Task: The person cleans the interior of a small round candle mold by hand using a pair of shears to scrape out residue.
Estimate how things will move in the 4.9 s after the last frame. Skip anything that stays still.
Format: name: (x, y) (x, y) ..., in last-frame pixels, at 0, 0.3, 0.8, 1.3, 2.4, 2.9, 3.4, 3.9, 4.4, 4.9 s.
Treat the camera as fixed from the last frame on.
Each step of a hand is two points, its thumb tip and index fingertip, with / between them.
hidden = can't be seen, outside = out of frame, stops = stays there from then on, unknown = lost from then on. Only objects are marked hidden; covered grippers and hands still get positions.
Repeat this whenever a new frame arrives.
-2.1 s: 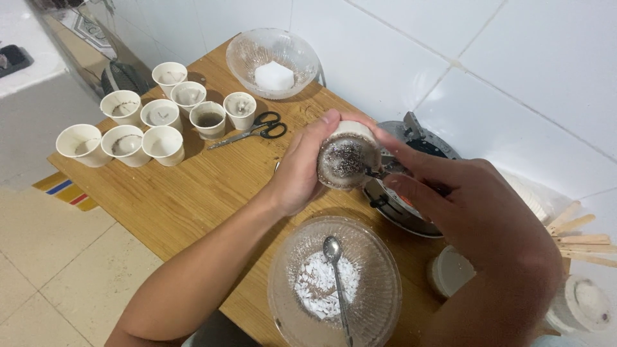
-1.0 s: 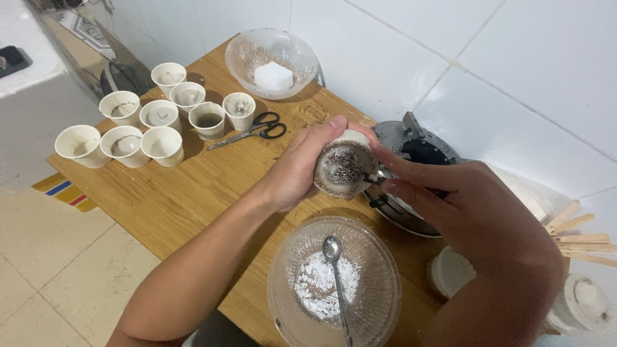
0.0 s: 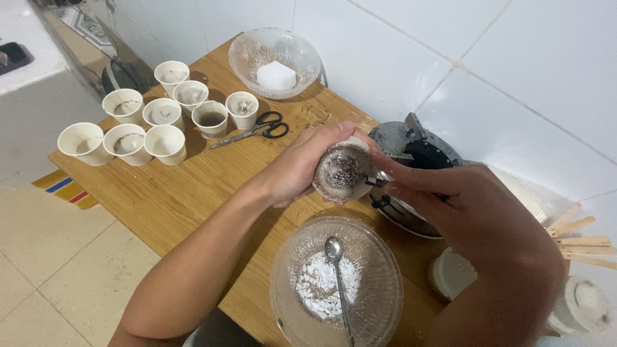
small round white candle mold with glittery center: (343, 171) (344, 174) (344, 179) (343, 183) (342, 187) (363, 161) (347, 160) (348, 166) (349, 181) (344, 177)
small black metal shears: (388, 184) (385, 187) (385, 190) (383, 194) (385, 194) (405, 171) (388, 174) (387, 175) (392, 179) (385, 193)
left hand: (351, 123)/(379, 155) (354, 128)/(382, 158) (355, 134)/(382, 168) (357, 138)/(385, 171) (355, 142)/(376, 175) (347, 126)/(388, 140) (346, 114)/(386, 146) (349, 118)/(385, 154) (356, 135)/(379, 160) (355, 130)/(385, 170)
right hand: (396, 190)/(372, 158) (394, 192)/(370, 157) (394, 195)/(369, 168) (392, 198)/(369, 172) (393, 199)/(367, 176) (410, 183)/(391, 148) (399, 182)/(378, 149) (398, 186)/(374, 152) (402, 191)/(374, 163) (391, 196)/(366, 157)

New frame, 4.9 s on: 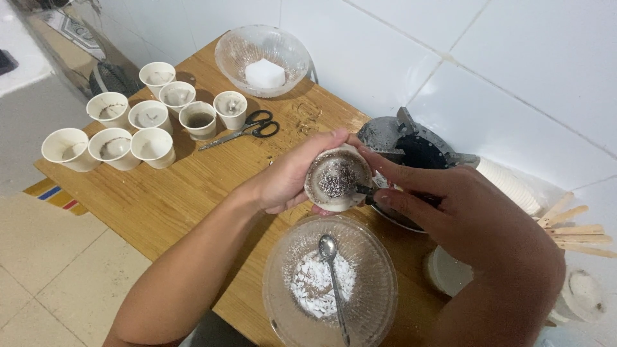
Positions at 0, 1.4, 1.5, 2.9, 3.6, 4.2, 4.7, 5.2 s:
small round white candle mold with glittery center: (337, 178) (336, 187) (334, 187) (324, 211) (316, 225) (346, 163) (355, 133) (337, 120)
small black metal shears: (380, 193) (377, 194) (377, 194) (368, 211) (361, 221) (402, 177) (428, 124) (405, 133)
left hand: (347, 130)/(378, 170) (347, 144)/(376, 177) (347, 146)/(374, 179) (354, 173)/(361, 213) (360, 184)/(328, 239) (340, 125)/(380, 152) (365, 177)/(365, 96) (365, 157)/(336, 89)
right hand: (385, 196)/(359, 157) (386, 196)/(357, 161) (387, 196)/(358, 164) (377, 219)/(343, 194) (371, 223)/(336, 207) (416, 190)/(388, 164) (440, 149)/(419, 136) (414, 140)/(386, 139)

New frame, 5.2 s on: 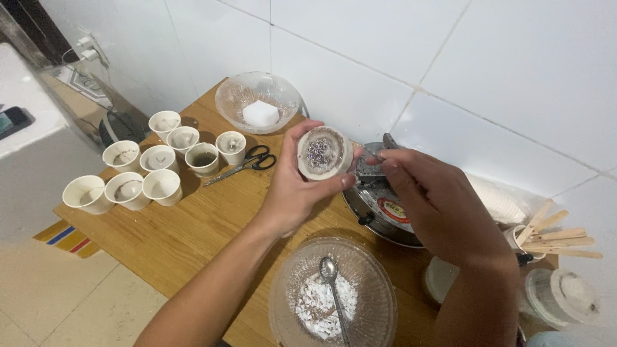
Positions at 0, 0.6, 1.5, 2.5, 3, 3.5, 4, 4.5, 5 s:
small round white candle mold with glittery center: (324, 153) (332, 152) (328, 158) (322, 171) (321, 171) (324, 175) (325, 177) stops
small black metal shears: (380, 161) (371, 167) (371, 181) (362, 191) (363, 187) (364, 189) (369, 189) (365, 190) (366, 194)
left hand: (350, 183)/(321, 127) (307, 141)/(322, 122) (300, 144)/(329, 116) (289, 150)/(328, 138) (290, 155)/(326, 139) (295, 158)/(330, 142) (297, 158)/(335, 146) (301, 159)/(337, 150) (305, 156)/(340, 154)
right hand: (387, 166)/(366, 167) (372, 171)/(364, 169) (366, 191)/(353, 139) (364, 202)/(347, 153) (370, 199)/(349, 159) (369, 199)/(348, 155) (371, 202)/(354, 152) (372, 201)/(352, 162) (372, 204)/(349, 163)

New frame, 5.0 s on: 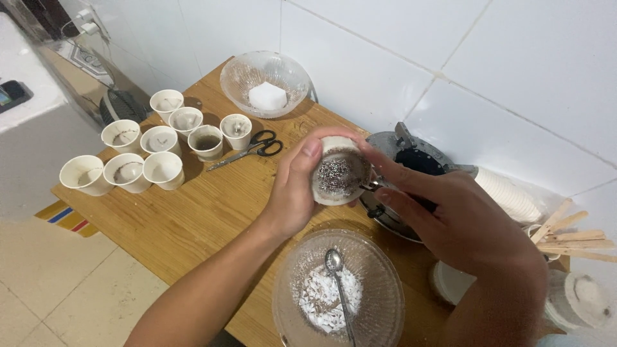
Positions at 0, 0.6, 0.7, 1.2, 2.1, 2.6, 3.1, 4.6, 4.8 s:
small round white candle mold with glittery center: (338, 171) (339, 173) (340, 172) (341, 176) (340, 177) (342, 182) (343, 192) (337, 197) (337, 197)
small black metal shears: (381, 186) (381, 186) (381, 185) (380, 189) (384, 190) (383, 192) (386, 192) (378, 202) (378, 201)
left hand: (318, 142)/(356, 141) (321, 139)/(358, 144) (322, 139)/(359, 143) (332, 138)/(365, 154) (327, 133)/(368, 158) (326, 134)/(376, 165) (321, 136)/(371, 175) (324, 146)/(369, 182) (322, 146)/(366, 184)
right hand: (386, 197)/(364, 152) (389, 197)/(366, 154) (388, 196)/(366, 155) (387, 198)/(366, 155) (387, 196)/(365, 160) (390, 201)/(365, 158) (391, 202)/(366, 167) (383, 208)/(353, 167) (384, 208)/(353, 168)

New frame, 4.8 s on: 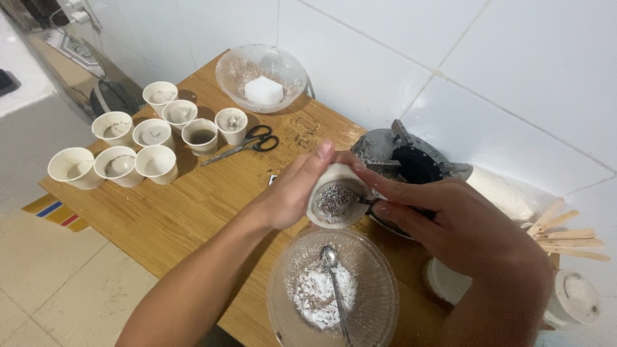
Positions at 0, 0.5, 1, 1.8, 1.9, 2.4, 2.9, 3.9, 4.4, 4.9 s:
small round white candle mold with glittery center: (337, 197) (336, 203) (334, 204) (339, 214) (343, 213) (338, 203) (333, 211) (332, 214) (333, 221) (333, 223)
small black metal shears: (378, 200) (376, 208) (377, 211) (380, 210) (384, 208) (383, 213) (379, 210) (377, 226) stops
left hand: (323, 145)/(367, 183) (322, 152)/(376, 194) (324, 151)/(379, 191) (348, 169)/(371, 210) (349, 179)/(371, 200) (336, 154)/(374, 195) (342, 153)/(368, 218) (337, 153)/(386, 216) (347, 167)/(379, 226) (351, 167)/(360, 235)
right hand: (384, 207)/(353, 167) (383, 213)/(355, 177) (381, 218)/(352, 176) (388, 218)/(358, 192) (390, 217)/(362, 190) (389, 219)/(359, 176) (387, 222)/(360, 191) (380, 234)/(351, 186) (382, 232)/(353, 198) (383, 232)/(352, 202)

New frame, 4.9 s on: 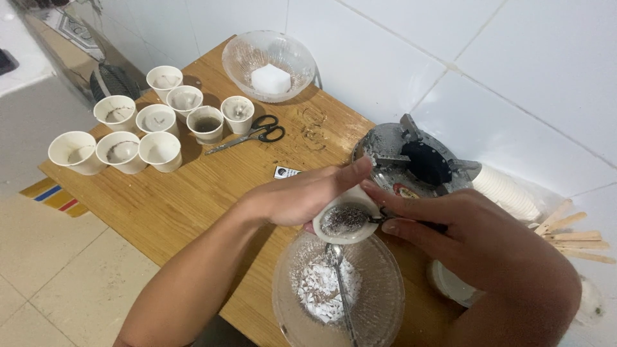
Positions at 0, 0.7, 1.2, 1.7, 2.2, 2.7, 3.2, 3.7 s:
small round white candle mold with glittery center: (345, 215) (339, 219) (339, 226) (339, 230) (339, 159) (348, 168) (270, 186) (272, 260)
small black metal shears: (389, 219) (382, 218) (379, 223) (378, 221) (444, 241) (385, 283) outside outside
left hand: (368, 159)/(371, 229) (368, 169)/(390, 218) (374, 176)/(380, 242) (375, 180)/(367, 243) (317, 133)/(369, 154) (353, 157)/(381, 143) (300, 211)/(283, 158) (285, 282)/(277, 241)
right hand: (394, 226)/(362, 195) (392, 225)/(361, 203) (393, 230)/(356, 208) (393, 227)/(356, 210) (420, 247)/(394, 218) (391, 299)/(375, 283) outside/(400, 296) outside

